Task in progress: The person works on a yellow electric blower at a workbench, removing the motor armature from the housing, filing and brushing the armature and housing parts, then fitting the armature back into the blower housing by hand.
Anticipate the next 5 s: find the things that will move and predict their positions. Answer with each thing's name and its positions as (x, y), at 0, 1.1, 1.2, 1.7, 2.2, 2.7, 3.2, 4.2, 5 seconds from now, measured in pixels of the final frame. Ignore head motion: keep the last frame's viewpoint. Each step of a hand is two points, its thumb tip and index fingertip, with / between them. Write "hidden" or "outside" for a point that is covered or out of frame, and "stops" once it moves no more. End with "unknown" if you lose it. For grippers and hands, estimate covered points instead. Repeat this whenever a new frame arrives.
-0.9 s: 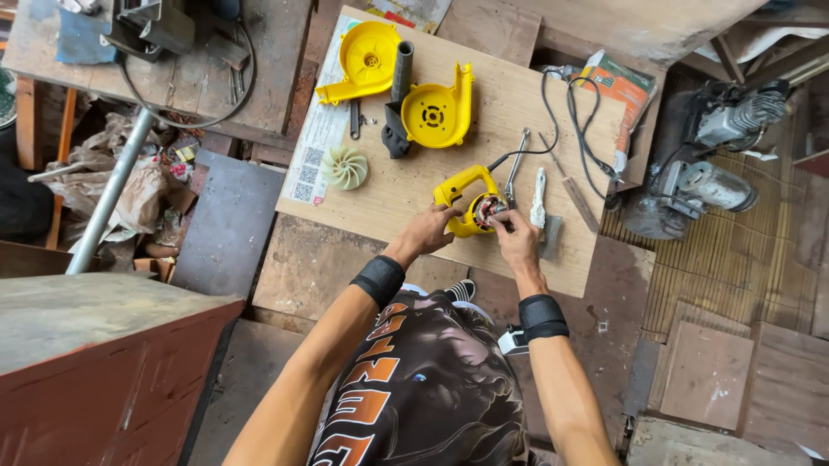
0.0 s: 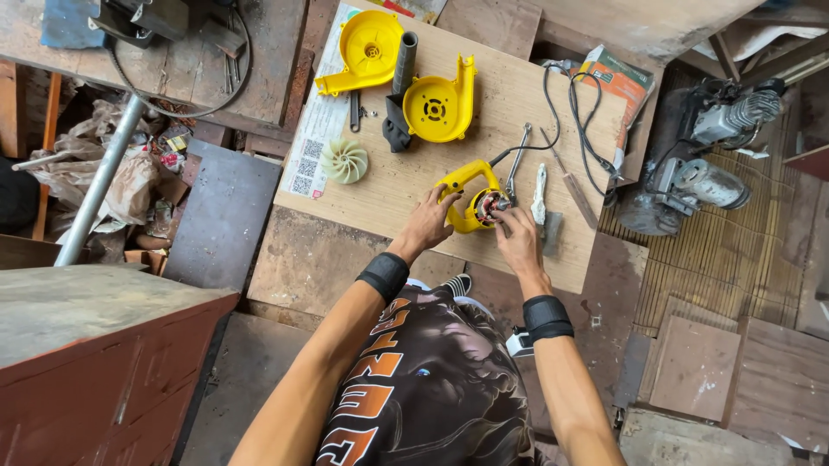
yellow blower motor housing with handle: (477, 202) (475, 194) (474, 194) (470, 193) (470, 195) (456, 204) (453, 209) stops
left hand: (450, 229)/(459, 193) (412, 235)/(419, 223) (411, 240)/(416, 228) (407, 245)/(413, 233) (420, 238)/(425, 224) (456, 224)/(461, 213) (460, 226)/(461, 216) (451, 226)/(452, 215) (450, 226)/(457, 215)
right hand: (495, 225)/(494, 215) (489, 212)/(493, 210) (489, 212)/(493, 210) (488, 214)/(492, 209) (485, 216)/(488, 212) (466, 242)/(493, 213) (442, 237)/(475, 216) stops

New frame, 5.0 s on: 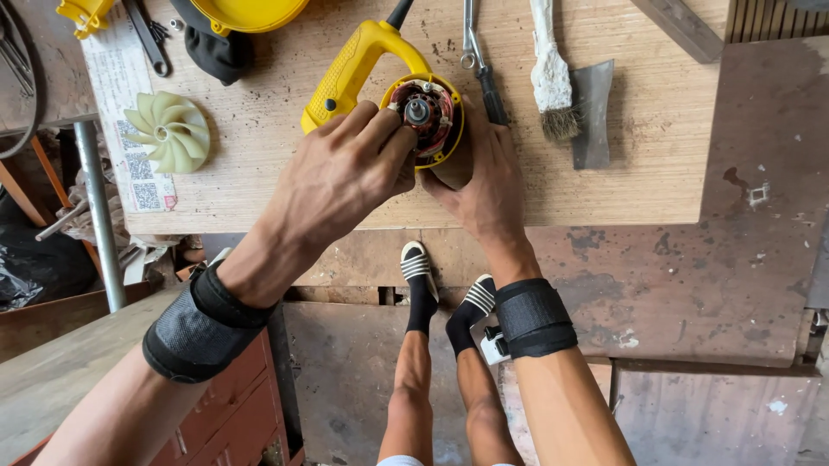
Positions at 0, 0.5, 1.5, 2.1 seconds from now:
left hand: (404, 158)/(405, 127) (405, 171)/(402, 127) (400, 173)/(388, 132) (399, 179)/(394, 141)

